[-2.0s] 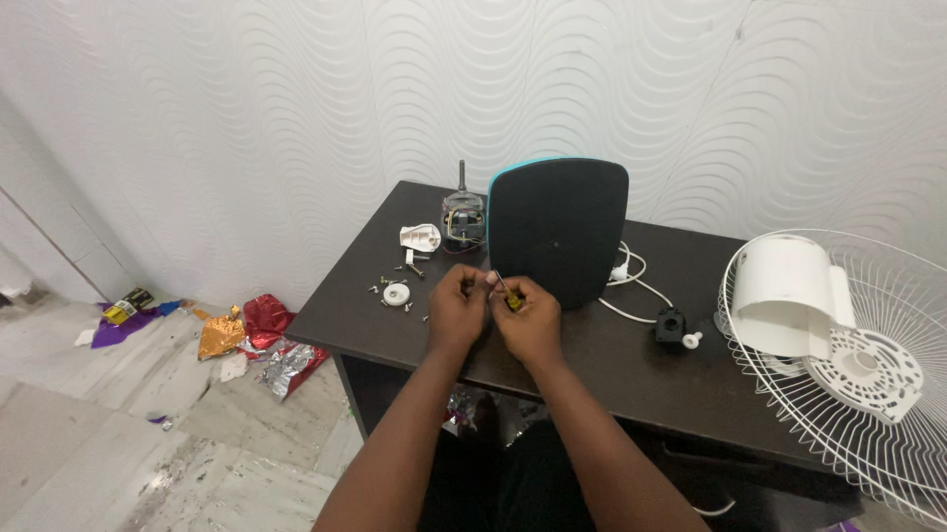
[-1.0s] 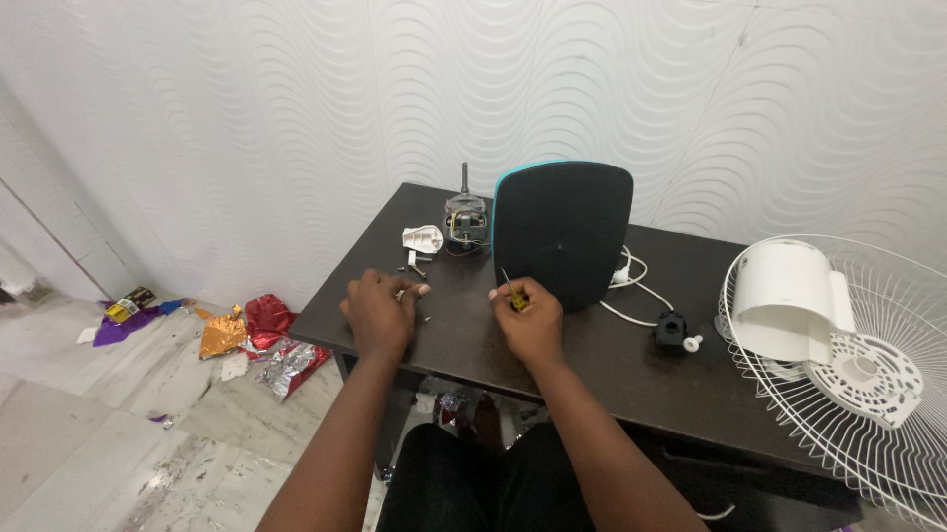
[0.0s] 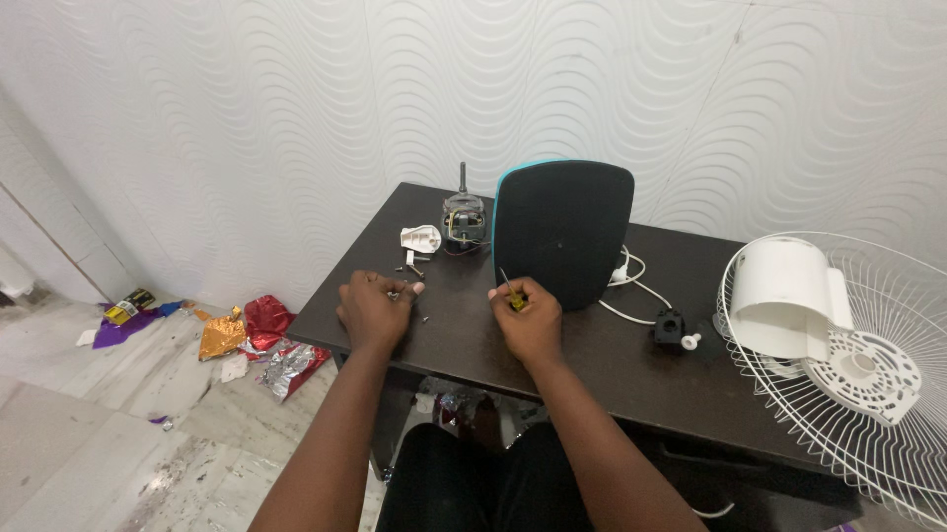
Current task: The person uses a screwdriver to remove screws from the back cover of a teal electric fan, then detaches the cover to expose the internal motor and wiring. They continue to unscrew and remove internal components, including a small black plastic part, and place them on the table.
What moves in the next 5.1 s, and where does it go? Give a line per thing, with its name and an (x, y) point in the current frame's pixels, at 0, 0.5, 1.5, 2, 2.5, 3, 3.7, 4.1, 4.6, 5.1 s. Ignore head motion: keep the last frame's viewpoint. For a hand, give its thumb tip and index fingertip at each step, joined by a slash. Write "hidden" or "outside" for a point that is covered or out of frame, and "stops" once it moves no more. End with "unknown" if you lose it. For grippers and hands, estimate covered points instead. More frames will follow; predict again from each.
yellow-handled screwdriver: (515, 297) (515, 298) (530, 296) (562, 293) (593, 294) (598, 296) (600, 295) (606, 297) (618, 304) (632, 307)
black base cover plate: (564, 233) (564, 233) (567, 234) (567, 237) (546, 235) (536, 229) (536, 233) (548, 233) (574, 223) (656, 229)
teal fan base: (506, 174) (506, 174) (503, 193) (503, 200) (529, 156) (500, 154) (489, 154) (487, 179) (504, 210) (549, 225)
left hand: (422, 291)/(404, 296) (418, 286)/(402, 294) (420, 285)/(415, 282) (511, 285)/(484, 262) (481, 280)/(471, 276) (481, 274)/(465, 271) (481, 275)/(466, 274) (487, 274)/(473, 268) (493, 274)/(488, 251) (481, 271)/(471, 264)
right hand: (493, 294)/(499, 297) (493, 295)/(500, 298) (508, 281)/(505, 295) (556, 271)/(547, 291) (570, 278)/(603, 273) (563, 287)/(581, 278) (570, 282)/(589, 287) (577, 284)/(596, 285) (599, 288)/(601, 285) (612, 293)/(608, 287)

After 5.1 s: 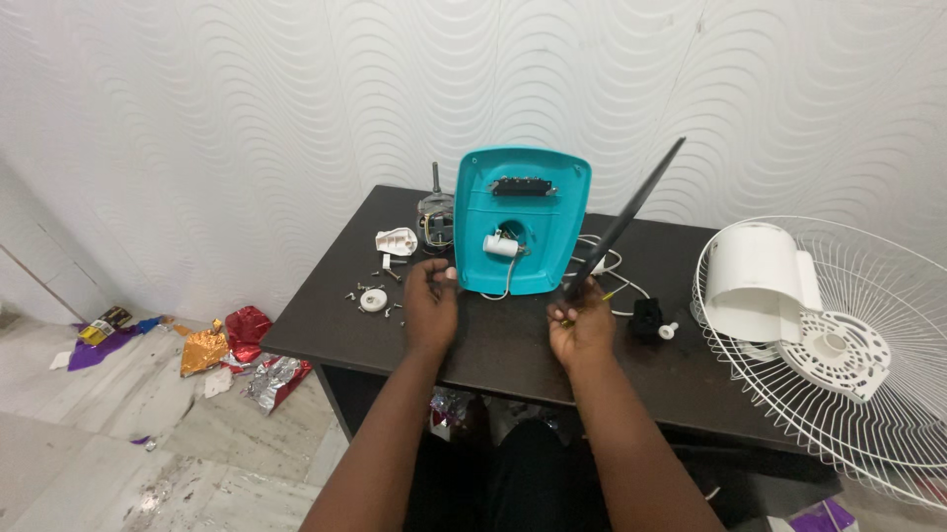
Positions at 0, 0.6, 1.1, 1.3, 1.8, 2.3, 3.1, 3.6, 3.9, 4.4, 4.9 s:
yellow-handled screwdriver: (607, 297) (593, 303) (606, 295) (615, 293) (611, 280) (627, 270) (745, 293) (866, 303) (924, 336) (941, 358) outside
black base cover plate: (624, 219) (622, 247) (622, 247) (622, 247) (614, 250) (623, 242) (674, 230) (733, 249) (784, 274) (803, 285) (832, 291)
left hand: (454, 270)/(444, 264) (455, 276)/(440, 265) (465, 277)/(451, 283) (466, 278)/(450, 289) (461, 278)/(451, 283) (465, 275)/(454, 285) (615, 240)/(605, 234) (664, 257)/(650, 241) (709, 287)/(693, 260) (727, 297)/(714, 268) (747, 313)/(754, 271)
right hand: (586, 284)/(582, 278) (610, 271)/(582, 274) (597, 274)/(589, 275) (598, 276)/(592, 274) (589, 268)/(575, 274) (603, 266)/(596, 276) (709, 272)/(709, 273) (814, 297)/(812, 287) (869, 328)/(869, 315) (888, 351)/(885, 335) (927, 356)/(918, 343)

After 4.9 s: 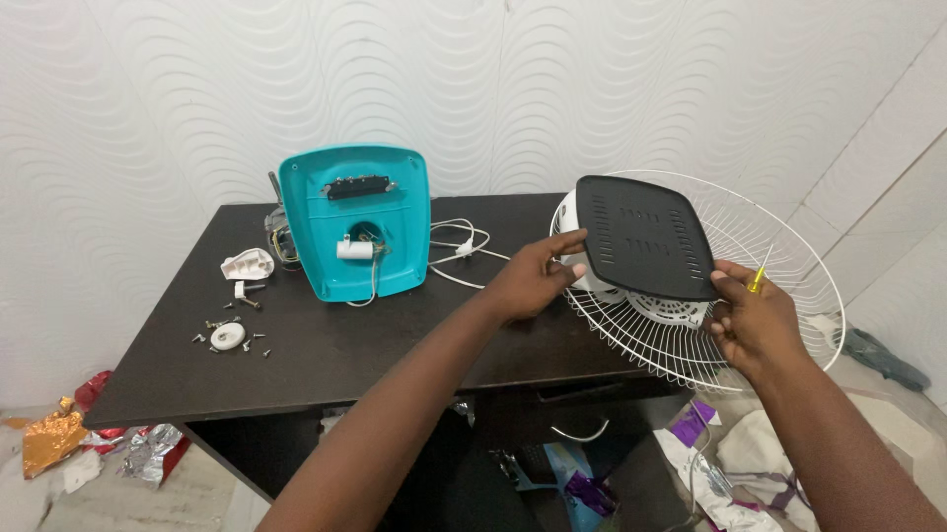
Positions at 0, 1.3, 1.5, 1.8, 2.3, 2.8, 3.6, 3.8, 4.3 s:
yellow-handled screwdriver: (758, 279) (723, 280) (700, 272) (590, 260) (437, 282) (418, 280) (406, 293) (400, 290) (396, 289)
black base cover plate: (645, 238) (700, 252) (688, 263) stops
left hand: (580, 272)/(582, 233) (457, 282)/(462, 262) (416, 283)/(420, 265) (338, 286)/(345, 273) (322, 300)/(325, 292) (312, 296)/(290, 291) (343, 303)/(328, 292) stops
right hand: (716, 277)/(711, 268) (685, 280)/(702, 276) (666, 274)/(682, 268) (572, 268)/(586, 256) (431, 293)/(429, 272) (410, 292)/(408, 271) (389, 292)/(399, 282) (384, 289)/(395, 278) (379, 282)/(393, 273)

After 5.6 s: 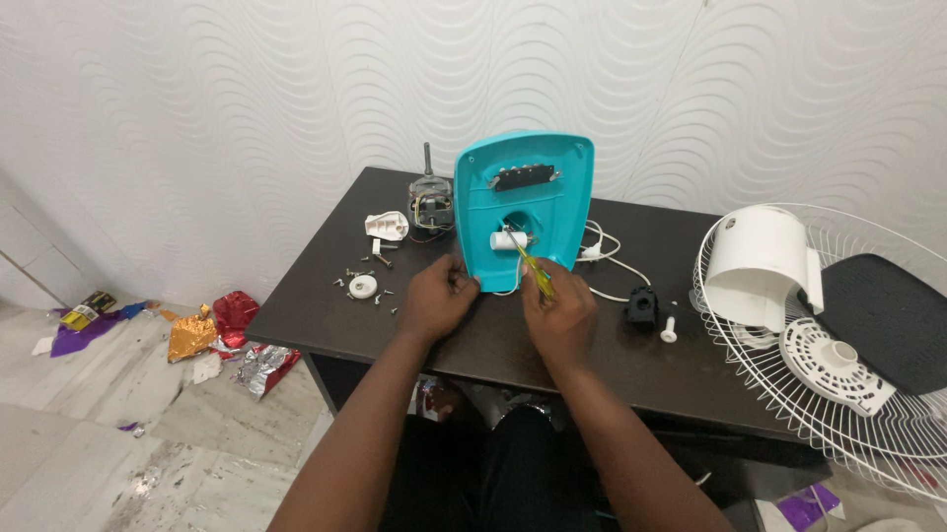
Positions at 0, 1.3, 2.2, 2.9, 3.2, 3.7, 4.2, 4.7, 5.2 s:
yellow-handled screwdriver: (537, 273) (520, 244) (516, 244) (532, 274) (526, 283) (523, 241) (515, 230) stops
white cylindrical capacitor: (509, 239) (509, 239) (509, 239) (509, 239) (509, 239) (491, 244) stops
right hand: (524, 270)/(539, 262) (520, 251)/(539, 259) (516, 252)/(528, 246) (529, 281)/(535, 271) (517, 285)/(528, 290) (509, 243)/(518, 241) (505, 238)/(514, 233) stops

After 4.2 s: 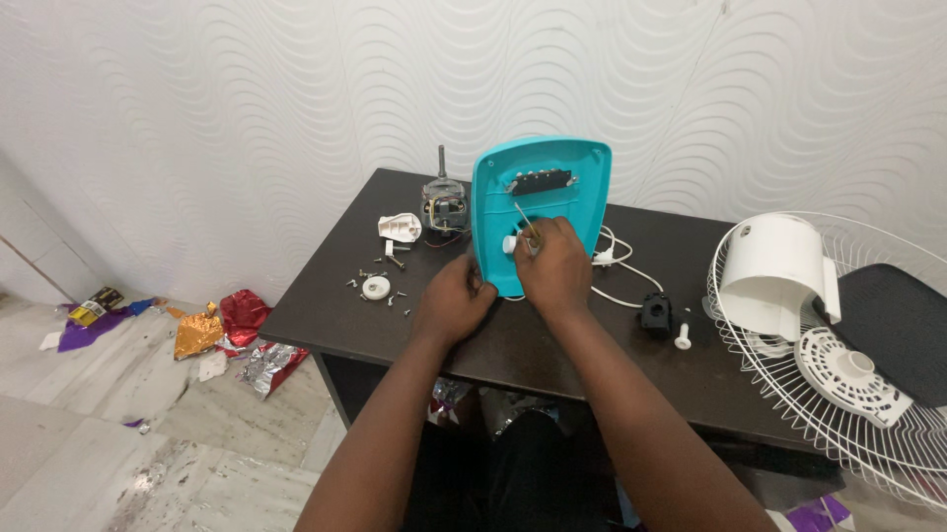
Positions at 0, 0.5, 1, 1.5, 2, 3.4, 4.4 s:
yellow-handled screwdriver: (531, 231) (532, 229) (533, 233) (536, 230) (538, 232) (540, 285) (535, 289)
white cylindrical capacitor: (511, 244) (511, 245) (511, 245) (511, 245) (510, 244) (521, 276) (514, 274)
right hand: (521, 239)/(530, 234) (521, 238)/(532, 236) (519, 237)/(532, 238) (521, 237)/(534, 238) (522, 237)/(534, 242) (521, 283)/(530, 273) (520, 286)/(520, 276)

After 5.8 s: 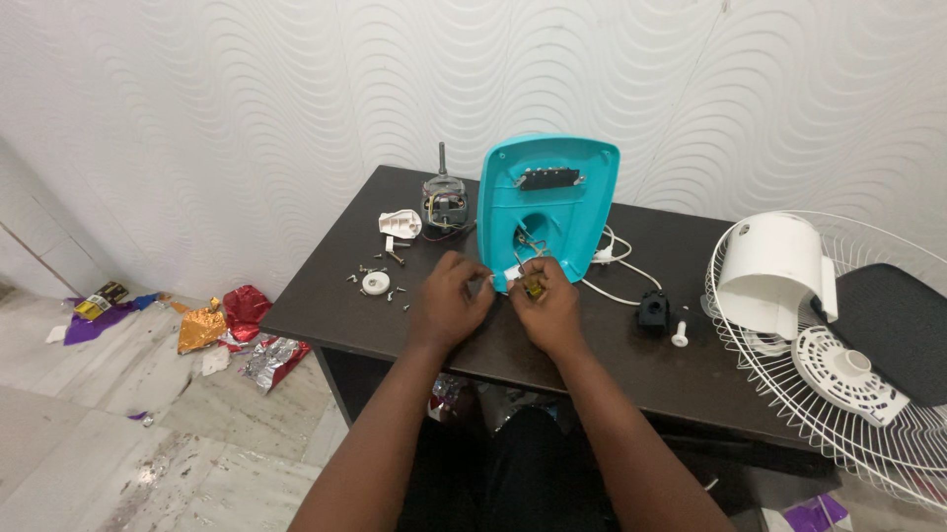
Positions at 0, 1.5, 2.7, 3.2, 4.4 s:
yellow-handled screwdriver: (533, 285) (532, 279) (533, 281) (537, 281) (543, 268)
teal fan base: (546, 211) (546, 211) (546, 211) (544, 212) (522, 213)
left hand: (490, 281)/(486, 272) (412, 294)/(410, 287) (445, 289)/(439, 269) (491, 271)/(470, 244) (473, 269)/(460, 246)
right hand: (509, 283)/(524, 270) (514, 276)/(521, 267) (519, 280)/(522, 271) (521, 280)/(527, 272) (537, 275)/(537, 253)

